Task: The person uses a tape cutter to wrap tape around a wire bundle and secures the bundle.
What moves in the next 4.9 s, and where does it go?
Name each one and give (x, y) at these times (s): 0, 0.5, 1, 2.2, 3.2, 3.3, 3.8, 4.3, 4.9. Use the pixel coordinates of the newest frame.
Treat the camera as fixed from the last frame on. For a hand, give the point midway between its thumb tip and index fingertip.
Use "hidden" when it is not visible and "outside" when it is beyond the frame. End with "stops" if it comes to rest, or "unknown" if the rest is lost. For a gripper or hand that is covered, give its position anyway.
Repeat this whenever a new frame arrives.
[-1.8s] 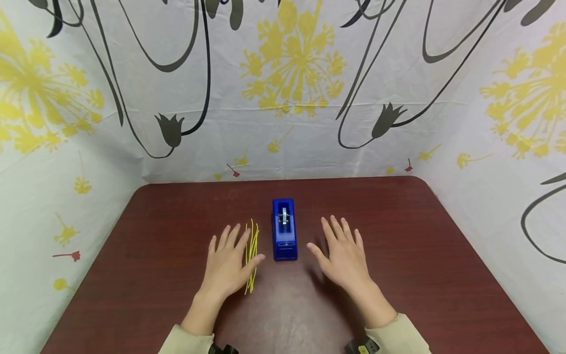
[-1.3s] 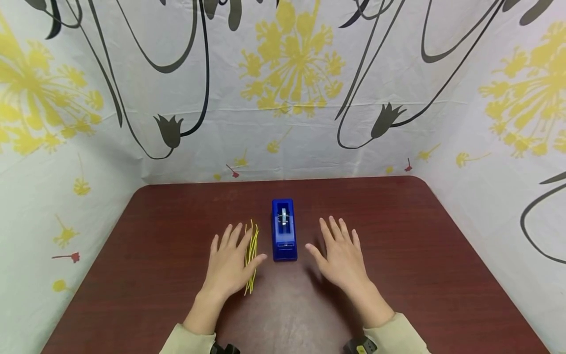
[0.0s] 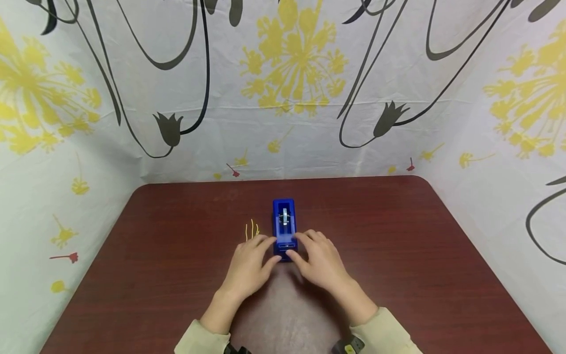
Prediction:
strip of clear tape: hidden hidden hidden (286, 231) (285, 234) (286, 235) (285, 239) stops
right hand: (295, 244) (292, 247) (292, 245) (291, 239) (291, 247) (291, 248) (291, 254) (291, 259) (292, 260)

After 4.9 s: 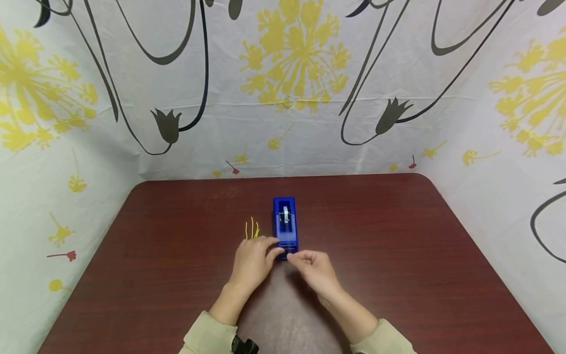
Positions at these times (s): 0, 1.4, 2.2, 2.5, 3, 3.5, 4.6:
strip of clear tape: (287, 242) (287, 247) (288, 252) stops
right hand: (293, 259) (293, 270) (292, 277) (292, 278) (292, 281) stops

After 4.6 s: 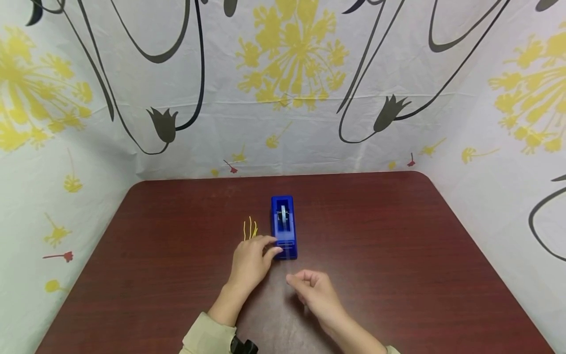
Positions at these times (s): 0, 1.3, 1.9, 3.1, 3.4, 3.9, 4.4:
right hand: (293, 283) (290, 293) (293, 297) stops

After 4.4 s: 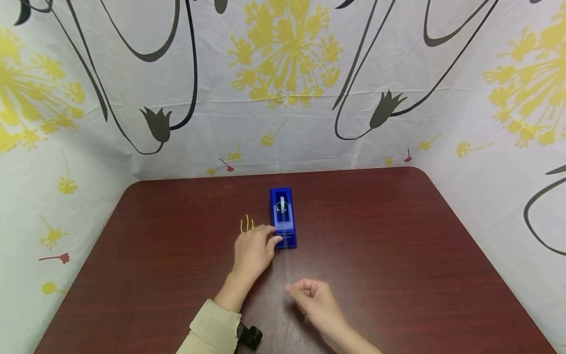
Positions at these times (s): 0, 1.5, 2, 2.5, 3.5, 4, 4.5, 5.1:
bundle of yellow wires: (248, 226) (248, 226) (248, 226) (248, 226) (243, 250) (240, 251) (237, 251) (234, 247)
left hand: (284, 233) (284, 231) (262, 235) (252, 258) (239, 263) (239, 261) (241, 258) (238, 253)

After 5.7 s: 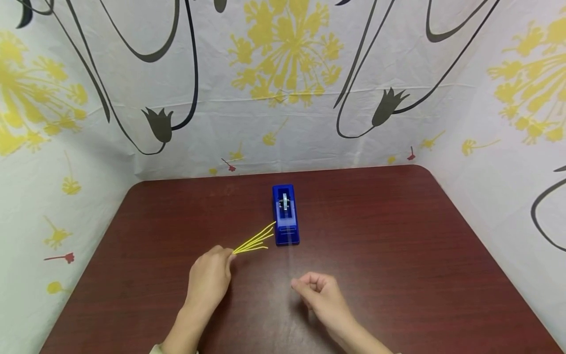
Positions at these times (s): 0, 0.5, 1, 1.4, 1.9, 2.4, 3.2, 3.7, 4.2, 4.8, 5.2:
bundle of yellow wires: (237, 252) (243, 258) (254, 262) (264, 264) (273, 265) (282, 268) (289, 270) (290, 270) (291, 272) stops
left hand: (239, 257) (244, 266) (255, 268) (265, 269) (273, 270) (284, 275) (289, 278) (290, 278) stops

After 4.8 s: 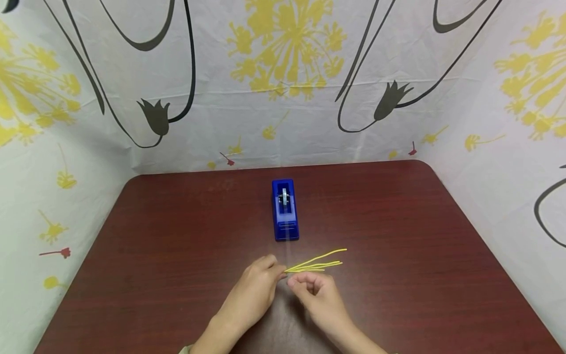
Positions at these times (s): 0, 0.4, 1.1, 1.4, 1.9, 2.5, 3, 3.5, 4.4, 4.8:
right hand: (293, 283) (293, 283) (293, 280) (293, 280) (294, 277) (291, 281) (288, 290) (301, 274) stops

